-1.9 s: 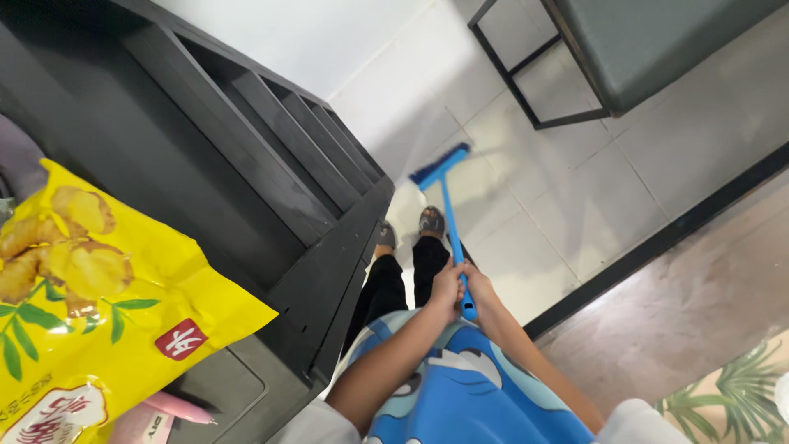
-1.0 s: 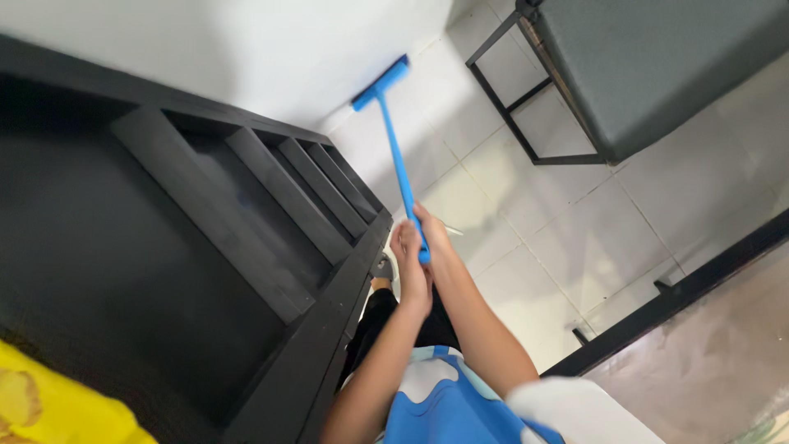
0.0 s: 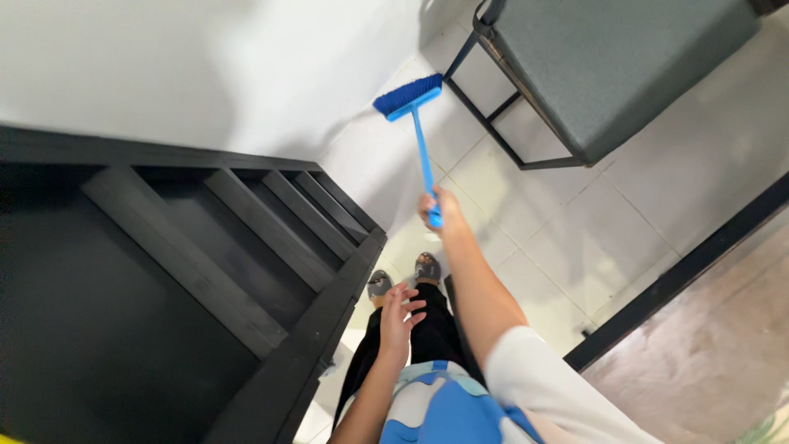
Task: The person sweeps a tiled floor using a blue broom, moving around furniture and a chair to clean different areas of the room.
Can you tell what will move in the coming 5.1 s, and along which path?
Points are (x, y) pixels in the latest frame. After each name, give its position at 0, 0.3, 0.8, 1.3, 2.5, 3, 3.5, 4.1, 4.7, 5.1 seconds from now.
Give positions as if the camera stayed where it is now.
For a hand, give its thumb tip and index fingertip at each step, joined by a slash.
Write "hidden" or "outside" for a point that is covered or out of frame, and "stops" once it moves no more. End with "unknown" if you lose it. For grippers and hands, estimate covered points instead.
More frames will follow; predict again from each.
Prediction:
blue broom: (423, 150) (467, 236) (431, 267) (407, 248) (490, 242) (446, 255) (465, 228) (535, 239) (578, 221) (617, 235)
left hand: (395, 289)/(405, 282) (428, 290)/(441, 294) (453, 319)/(449, 306) (417, 310)/(413, 297) (453, 290)/(457, 282) (437, 296)/(445, 308) (454, 280)/(458, 270) (512, 282)/(515, 278) (555, 262)/(557, 258) (507, 115)/(510, 115)
right hand: (433, 184)/(431, 197) (463, 276)/(458, 281) (454, 321)/(444, 328) (418, 315)/(407, 309) (462, 286)/(459, 274) (440, 306)/(434, 299) (460, 284)/(449, 279) (517, 285)/(508, 273) (564, 264)/(553, 261) (583, 254)/(576, 255)

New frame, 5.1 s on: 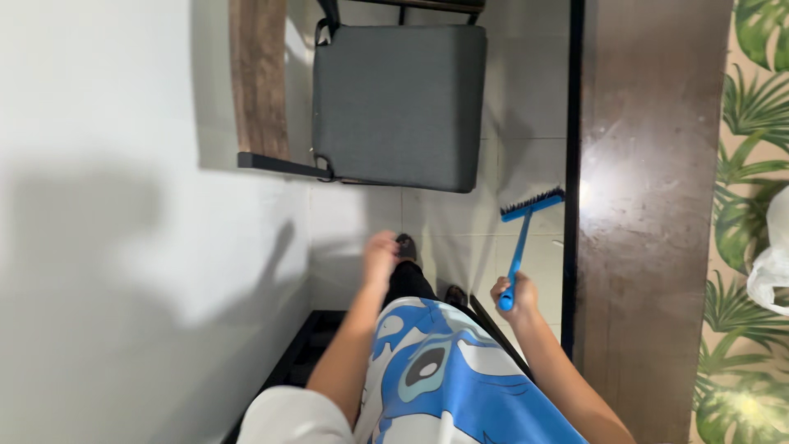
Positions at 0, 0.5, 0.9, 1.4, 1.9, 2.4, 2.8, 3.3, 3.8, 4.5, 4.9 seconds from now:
blue broom: (520, 244) (510, 228) (518, 224) (511, 216) (487, 188) (447, 131) (413, 133) (322, 146) (453, 148) (336, 123) (369, 128)
grey padded chair with wooden backrest: (382, 105) (383, 113) (385, 137) (355, 224) (348, 226) (353, 231) (350, 253) (347, 262) (347, 273) (332, 263) (332, 263)
left hand: (389, 242)/(391, 236) (270, 126)/(250, 107) (287, 198)/(272, 176) (268, 371)/(257, 358) (248, 362)/(226, 353) (205, 321)/(211, 338) (154, 348)/(178, 351) (165, 359)/(176, 365) (166, 371)/(177, 375) (362, 145)/(363, 147) (387, 167)/(378, 158)
right hand: (513, 272)/(508, 281) (510, 244)/(512, 253) (516, 239)/(521, 246) (506, 239)/(510, 246) (495, 203)/(499, 211) (461, 140)/(462, 147) (434, 152)/(431, 159) (353, 155)/(360, 160) (486, 164)/(486, 165) (365, 151)/(368, 158) (389, 167)/(383, 162)

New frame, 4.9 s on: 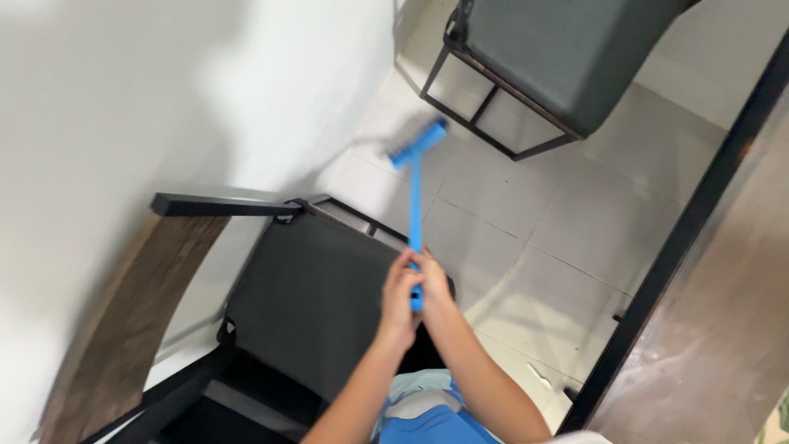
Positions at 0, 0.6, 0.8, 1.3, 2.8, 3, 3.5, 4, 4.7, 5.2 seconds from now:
blue broom: (415, 210) (387, 192) (398, 216) (372, 241) (412, 191) (411, 182) (509, 253) (539, 331) (518, 315) (400, 163)
left hand: (415, 275)/(410, 253) (401, 231)/(400, 216) (385, 283)/(386, 262) (346, 294)/(352, 283) (418, 244)/(423, 238) (426, 212)/(431, 216) (494, 297)/(496, 295) (510, 346)/(514, 356) (492, 349)/(499, 348) (420, 229)/(409, 218)
right hand: (414, 251)/(410, 241) (398, 220)/(391, 224) (391, 263)/(394, 253) (378, 296)/(383, 280) (415, 251)/(414, 234) (423, 212)/(414, 211) (492, 304)/(486, 290) (511, 352)/(504, 346) (491, 355)/(490, 342) (414, 199)/(412, 210)

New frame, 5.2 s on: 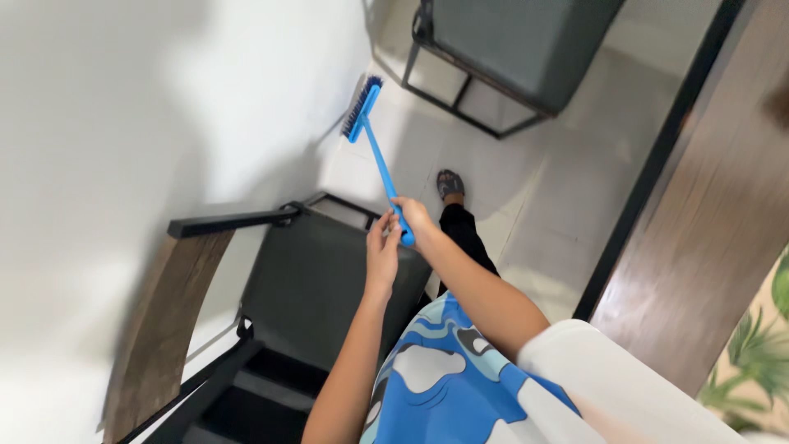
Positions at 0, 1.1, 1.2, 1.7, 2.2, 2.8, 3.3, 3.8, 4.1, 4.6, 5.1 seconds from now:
blue broom: (381, 166) (407, 164) (425, 176) (409, 176) (413, 179) (393, 179) (389, 173) (399, 205) (465, 240) (494, 261) (519, 243)
grey padded chair with wooden backrest: (512, 43) (512, 43) (512, 43) (512, 43) (512, 43) (512, 43) (512, 43) (512, 43) (512, 43) (501, 53) (503, 59)
left hand: (397, 229)/(389, 217) (395, 202)/(396, 202) (407, 206)/(411, 207) (416, 202)/(422, 212) (402, 207)/(404, 217) (380, 214)/(382, 220) (401, 207)/(396, 213) (409, 253)/(405, 255) (383, 187)/(391, 186) (402, 10)/outside (397, 5)/outside
right hand: (396, 198)/(395, 208) (421, 187)/(422, 197) (444, 204)/(445, 213) (426, 208)/(422, 214) (412, 203)/(404, 208) (384, 218)/(373, 218) (398, 207)/(389, 213) (407, 253)/(400, 253) (469, 269)/(463, 276) (474, 291)/(487, 288) (491, 265)/(496, 265)

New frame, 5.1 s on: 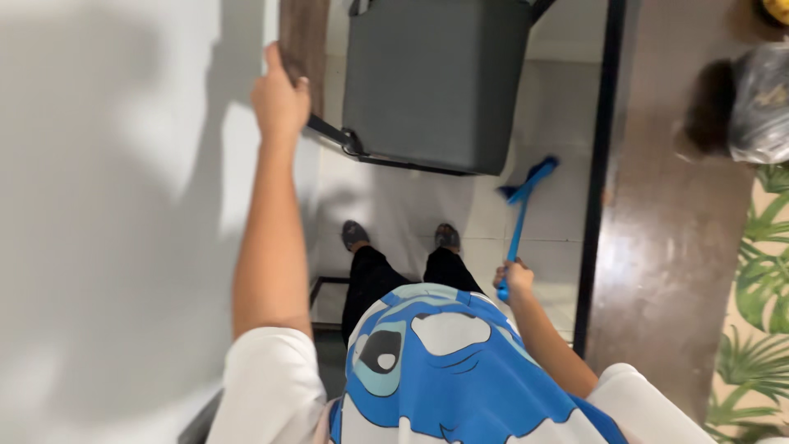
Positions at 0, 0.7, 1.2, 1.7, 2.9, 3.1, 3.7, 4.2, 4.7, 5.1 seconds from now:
blue broom: (518, 228) (512, 200) (518, 143) (394, 103) (365, 116) (378, 101) (368, 111) (361, 89) (420, 70) outside
grey padded chair with wooden backrest: (422, 80) (379, 167) (371, 197) (373, 207) (357, 240) stops
left hand: (301, 82)/(272, 44) (252, 235)/(217, 211) (239, 260)/(212, 249) (237, 217)/(235, 247) (370, 144)/(373, 148) (367, 184)/(372, 180) (379, 174)/(390, 170) (388, 171)/(398, 167) (480, 104)/(468, 92) (574, 77)/(518, 15)
right hand: (504, 262)/(509, 259) (515, 253)/(517, 239) (545, 168)/(549, 180) (436, 113)/(440, 121) (395, 149)/(395, 150) (394, 116)/(396, 119) (391, 122)/(394, 127) (403, 126)/(399, 126) (537, 177)/(513, 135) (604, 193)/(603, 112)

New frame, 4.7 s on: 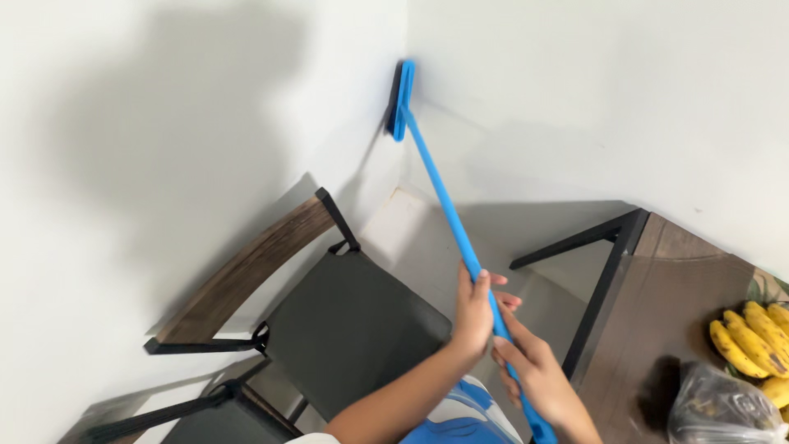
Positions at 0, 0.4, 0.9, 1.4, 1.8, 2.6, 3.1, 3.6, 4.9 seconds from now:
blue broom: (456, 228) (525, 209) (436, 213) (426, 250) (414, 235) (433, 290) (474, 336) (410, 242) (478, 292)
left hand: (484, 271)/(480, 260) (534, 280)/(519, 232) (455, 277)/(453, 264) (439, 284)/(446, 290) (443, 261)/(428, 254) (458, 358)/(439, 340) (507, 382)/(487, 374) (425, 282)/(416, 281) (471, 332)/(460, 321)
right hand: (497, 341)/(495, 304) (533, 373)/(552, 317) (456, 331)/(466, 304) (449, 317)/(451, 302) (422, 261)/(416, 265) (439, 334)/(436, 330) (481, 360)/(471, 364) (415, 281)/(411, 285) (469, 330)/(456, 327)

